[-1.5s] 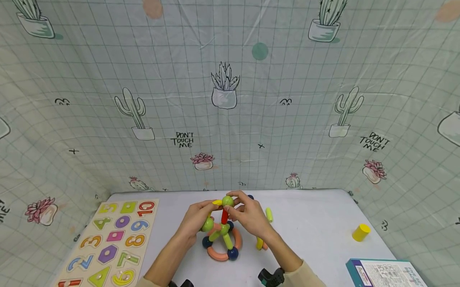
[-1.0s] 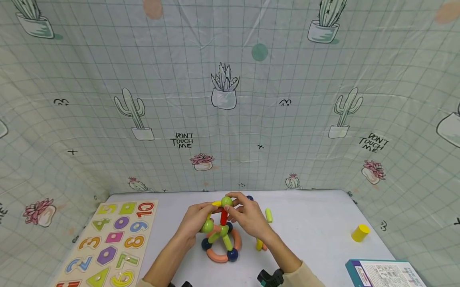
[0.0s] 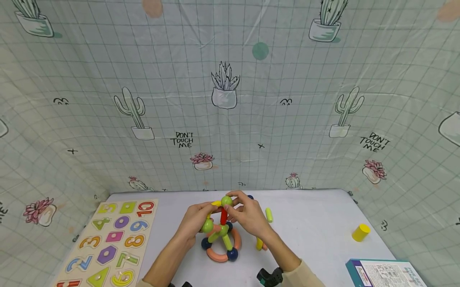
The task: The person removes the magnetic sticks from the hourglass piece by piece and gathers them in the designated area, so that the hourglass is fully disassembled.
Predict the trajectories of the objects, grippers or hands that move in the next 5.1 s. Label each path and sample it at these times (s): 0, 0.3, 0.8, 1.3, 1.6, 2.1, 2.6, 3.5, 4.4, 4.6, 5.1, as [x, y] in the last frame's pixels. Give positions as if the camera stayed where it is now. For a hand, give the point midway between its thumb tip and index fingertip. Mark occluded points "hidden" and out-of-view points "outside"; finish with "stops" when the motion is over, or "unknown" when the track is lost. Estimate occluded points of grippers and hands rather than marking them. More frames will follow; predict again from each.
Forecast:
green magnetic ball: [226, 202] [227, 202] [226, 202] [226, 202] [225, 201] [228, 200] [235, 197] [251, 208] stops
right hand: [227, 200] [227, 200] [226, 201] [226, 200] [226, 200] [229, 198] [236, 196] [251, 206] [252, 205] [250, 203] [230, 211]

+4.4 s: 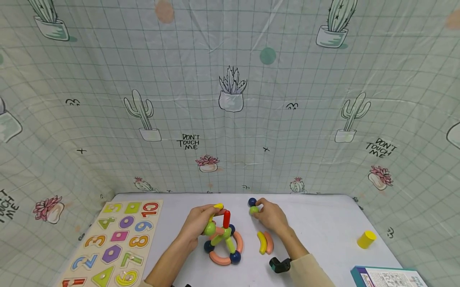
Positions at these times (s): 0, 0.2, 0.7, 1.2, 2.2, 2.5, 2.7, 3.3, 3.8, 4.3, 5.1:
short red magnetic stick: [226, 219] [226, 219] [226, 219] [227, 218] [230, 216] [230, 216] [231, 214] [255, 209] [280, 215] stops
right hand: [256, 208] [254, 206] [234, 213] [227, 221] [230, 218] [229, 218] [231, 217] [255, 211] [280, 215] [280, 215] [231, 203]

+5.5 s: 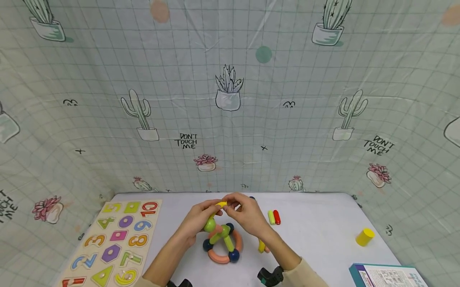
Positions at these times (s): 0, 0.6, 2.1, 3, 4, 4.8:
curved yellow magnetic stick: [221, 205] [228, 204] [238, 227] [244, 218] [274, 245] [269, 244]
green magnetic ball: [210, 225] [216, 212] [224, 210] [224, 210] [221, 215] [221, 215]
left hand: [223, 202] [222, 205] [230, 209] [231, 209] [229, 213] [229, 213]
right hand: [225, 203] [238, 203] [232, 214] [240, 208] [270, 232] [267, 233]

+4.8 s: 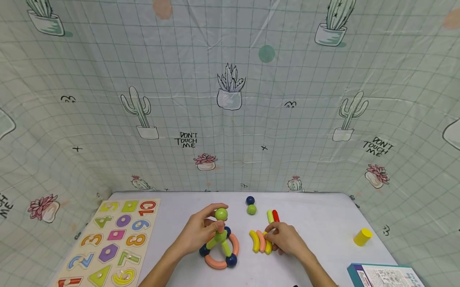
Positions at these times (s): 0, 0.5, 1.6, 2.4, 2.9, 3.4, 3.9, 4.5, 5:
green magnetic ball: [221, 214] [222, 215] [223, 214] [244, 200] [251, 206] [256, 207] [253, 211] [249, 208] [240, 209]
left hand: [229, 213] [228, 214] [228, 220] stops
right hand: [266, 233] [257, 220] [221, 212] [245, 199] [251, 205] [257, 206] [254, 208] stops

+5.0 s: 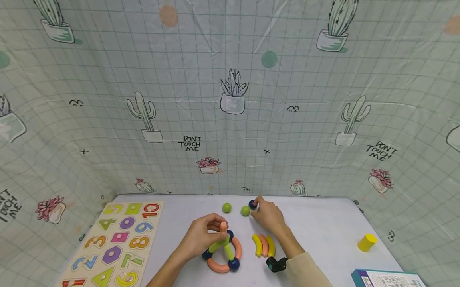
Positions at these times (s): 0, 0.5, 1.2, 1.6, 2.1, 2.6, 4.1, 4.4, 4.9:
short pink magnetic stick: [224, 227] [223, 229] [220, 230] [221, 231] [226, 228] [227, 227] [252, 201] [270, 202] [288, 218]
left hand: [230, 228] [229, 234] [230, 234] [230, 235] stops
right hand: [255, 209] [253, 211] [225, 228] [222, 231] [226, 229] [227, 229] [252, 201] [270, 201] [288, 213]

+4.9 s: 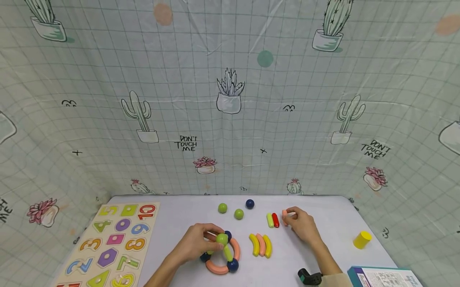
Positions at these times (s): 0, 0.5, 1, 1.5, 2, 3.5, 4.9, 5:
right hand: [285, 212] [281, 215] [282, 217] [274, 210] [232, 229] [220, 243] stops

